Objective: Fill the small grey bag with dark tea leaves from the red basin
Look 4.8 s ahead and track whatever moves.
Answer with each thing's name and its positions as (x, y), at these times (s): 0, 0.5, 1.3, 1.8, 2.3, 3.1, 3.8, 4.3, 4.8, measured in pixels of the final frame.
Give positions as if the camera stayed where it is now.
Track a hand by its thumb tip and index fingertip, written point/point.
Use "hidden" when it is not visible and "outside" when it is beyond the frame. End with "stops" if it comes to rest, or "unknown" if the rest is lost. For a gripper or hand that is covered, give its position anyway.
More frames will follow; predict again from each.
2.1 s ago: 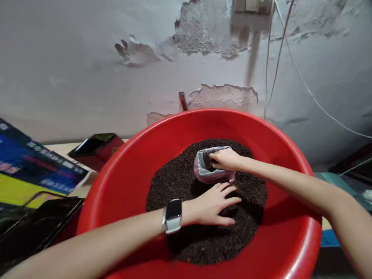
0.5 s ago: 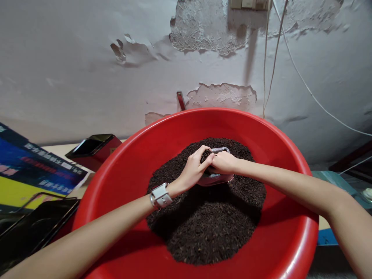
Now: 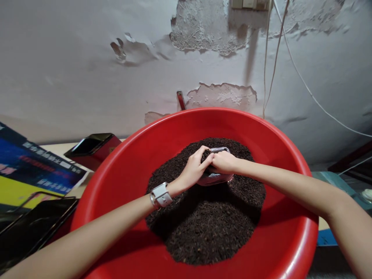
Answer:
small grey bag: (214, 167) (214, 167) (214, 166) (213, 166) (213, 166) (212, 165) (213, 162) (212, 159) (213, 163)
left hand: (213, 155)/(212, 154) (212, 154)/(211, 152) (211, 151)/(209, 151) (210, 151)/(209, 150) (209, 153)/(209, 151) (209, 159)/(220, 145) (212, 160)/(211, 150) (205, 158)/(206, 150) (199, 156)/(204, 151)
right hand: (209, 167)/(210, 163) (209, 167)/(211, 163) (211, 166)/(211, 162) (215, 160)/(212, 156) (215, 154)/(216, 153) (217, 157)/(215, 155) (216, 156)/(218, 155) (207, 203)/(206, 190) (206, 222)/(204, 197)

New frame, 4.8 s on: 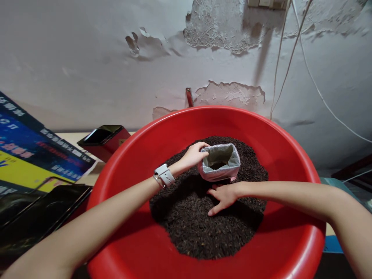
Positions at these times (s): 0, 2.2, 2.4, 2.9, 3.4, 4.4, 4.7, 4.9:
left hand: (206, 154)/(211, 149) (211, 146)/(217, 140) (206, 148)/(208, 141) (207, 153)/(207, 151) stops
right hand: (210, 218)/(208, 194) (206, 210)/(208, 202) (201, 202)/(203, 195) (210, 152)/(212, 150) (210, 158)/(212, 155) (210, 161)/(214, 160) stops

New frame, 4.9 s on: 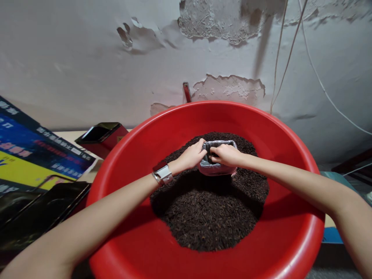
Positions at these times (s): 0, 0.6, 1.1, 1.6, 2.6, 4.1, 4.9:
right hand: (211, 158)/(213, 156) (212, 155)/(209, 152) (212, 248)/(190, 225) (208, 230)/(201, 215) (209, 151)/(210, 147) (211, 157)/(212, 155) (206, 218)/(193, 201)

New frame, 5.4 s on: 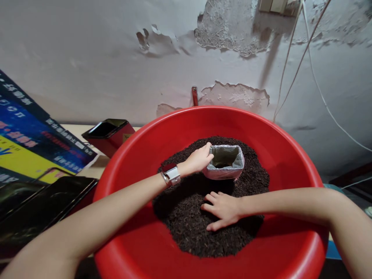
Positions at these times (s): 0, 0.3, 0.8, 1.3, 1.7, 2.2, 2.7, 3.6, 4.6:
right hand: (208, 233)/(203, 209) (208, 234)/(206, 212) (207, 225)/(208, 213) (214, 156)/(215, 154) (216, 160)/(219, 160) (216, 160)/(219, 160) (216, 159)/(216, 157) (213, 251)/(194, 219) (200, 212)/(202, 201)

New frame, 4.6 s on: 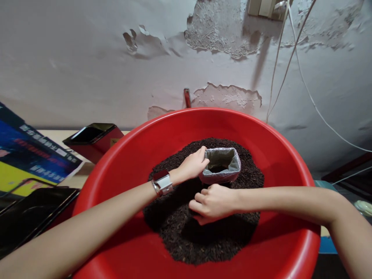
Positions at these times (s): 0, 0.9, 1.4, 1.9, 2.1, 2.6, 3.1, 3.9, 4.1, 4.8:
right hand: (193, 219)/(196, 207) (210, 165)/(211, 161) (206, 233)/(195, 213) (213, 244)/(199, 215) (212, 245)/(202, 216) (197, 221)/(198, 212) (213, 160)/(214, 155) (199, 205)/(204, 194) (212, 249)/(207, 221) (215, 246)/(204, 217)

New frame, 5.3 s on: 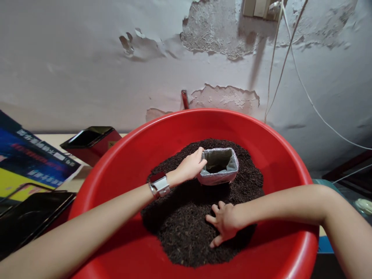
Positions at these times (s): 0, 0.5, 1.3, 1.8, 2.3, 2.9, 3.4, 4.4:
right hand: (212, 253)/(206, 219) (201, 237)/(200, 220) (204, 164)/(209, 168) (198, 205)/(196, 199) unknown

